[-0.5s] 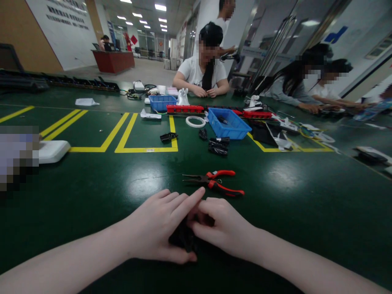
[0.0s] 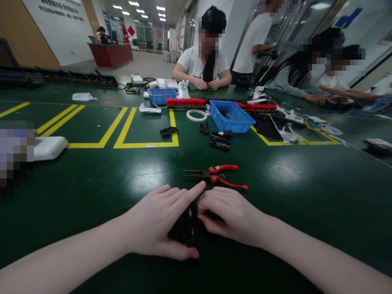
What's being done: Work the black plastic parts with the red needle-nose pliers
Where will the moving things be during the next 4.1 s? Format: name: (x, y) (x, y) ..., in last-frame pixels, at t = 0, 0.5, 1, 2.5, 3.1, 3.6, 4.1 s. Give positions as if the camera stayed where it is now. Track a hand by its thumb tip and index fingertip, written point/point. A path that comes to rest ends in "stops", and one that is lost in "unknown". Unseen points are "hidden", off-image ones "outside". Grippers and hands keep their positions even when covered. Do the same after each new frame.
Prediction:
black plastic part: (189, 225) (190, 226) (190, 226) (185, 225) (183, 205) (175, 190) (172, 185)
left hand: (196, 253)/(206, 183) (193, 251)/(205, 182) (190, 262)/(203, 178) (192, 263)/(209, 188) (193, 228)/(196, 183) (187, 200)/(186, 181) (179, 193)/(180, 178)
right hand: (201, 213)/(203, 218) (207, 214)/(195, 216) (209, 204)/(200, 203) (200, 222)/(189, 222) (210, 199)/(198, 185) (211, 185)/(208, 163) (211, 181)/(210, 168)

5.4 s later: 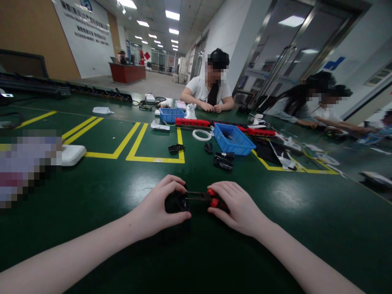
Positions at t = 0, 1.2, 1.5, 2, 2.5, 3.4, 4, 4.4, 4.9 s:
left hand: (188, 211)/(187, 196) (189, 215)/(194, 196) (190, 214)/(194, 195) (190, 215)/(195, 196) (188, 221)/(193, 194) (142, 148)/(144, 133) (184, 219)/(191, 194) (182, 216)/(191, 189) (182, 214)/(190, 193)

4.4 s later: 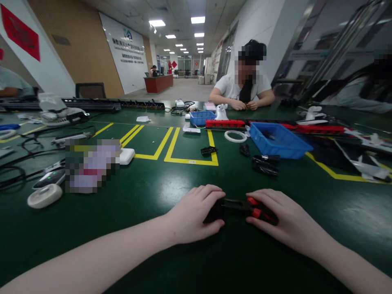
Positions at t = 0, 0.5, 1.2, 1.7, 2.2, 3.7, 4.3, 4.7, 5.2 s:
red needle-nose pliers: (254, 207) (258, 206) (262, 202) (261, 187) (262, 193) (271, 208) (274, 207) (271, 211) (270, 213)
black plastic part: (216, 210) (215, 210) (215, 202) (218, 197) (218, 198) (212, 207) (217, 209) (215, 213) (215, 216)
left hand: (222, 223)/(231, 195) (222, 220)/(230, 199) (217, 211)/(224, 201) (209, 201)/(222, 199) (211, 201)/(221, 199) (219, 210)/(231, 197) (218, 214)/(232, 204) (222, 218)/(232, 204) (228, 227)/(232, 206)
right hand: (250, 218)/(246, 199) (255, 215)/(250, 197) (279, 214)/(269, 190) (274, 199)/(276, 174) (273, 201)/(277, 178) (292, 197)/(283, 188) (299, 199)/(291, 186) (296, 201)/(286, 189) (295, 202)/(287, 191)

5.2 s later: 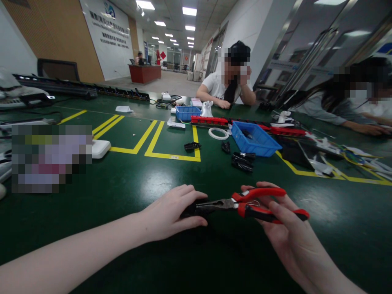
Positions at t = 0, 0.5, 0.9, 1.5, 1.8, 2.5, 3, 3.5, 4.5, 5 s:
right hand: (265, 193)/(259, 184) (253, 194)/(250, 185) (254, 191)/(249, 183) (256, 190)/(249, 182) (253, 191)/(250, 183) (255, 191)/(252, 182) (251, 192)/(248, 184) (258, 187)/(251, 182) (254, 190)/(250, 182) (256, 193)/(252, 183)

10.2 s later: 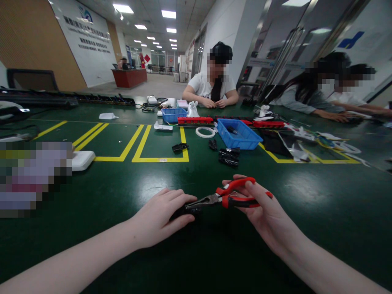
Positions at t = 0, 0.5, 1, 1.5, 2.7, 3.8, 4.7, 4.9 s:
right hand: (246, 176)/(235, 175) (243, 178)/(233, 177) (245, 176)/(235, 175) (243, 177)/(234, 176) (247, 177)/(235, 175) (243, 184)/(236, 175) (244, 178)/(236, 174) (241, 180)/(234, 175)

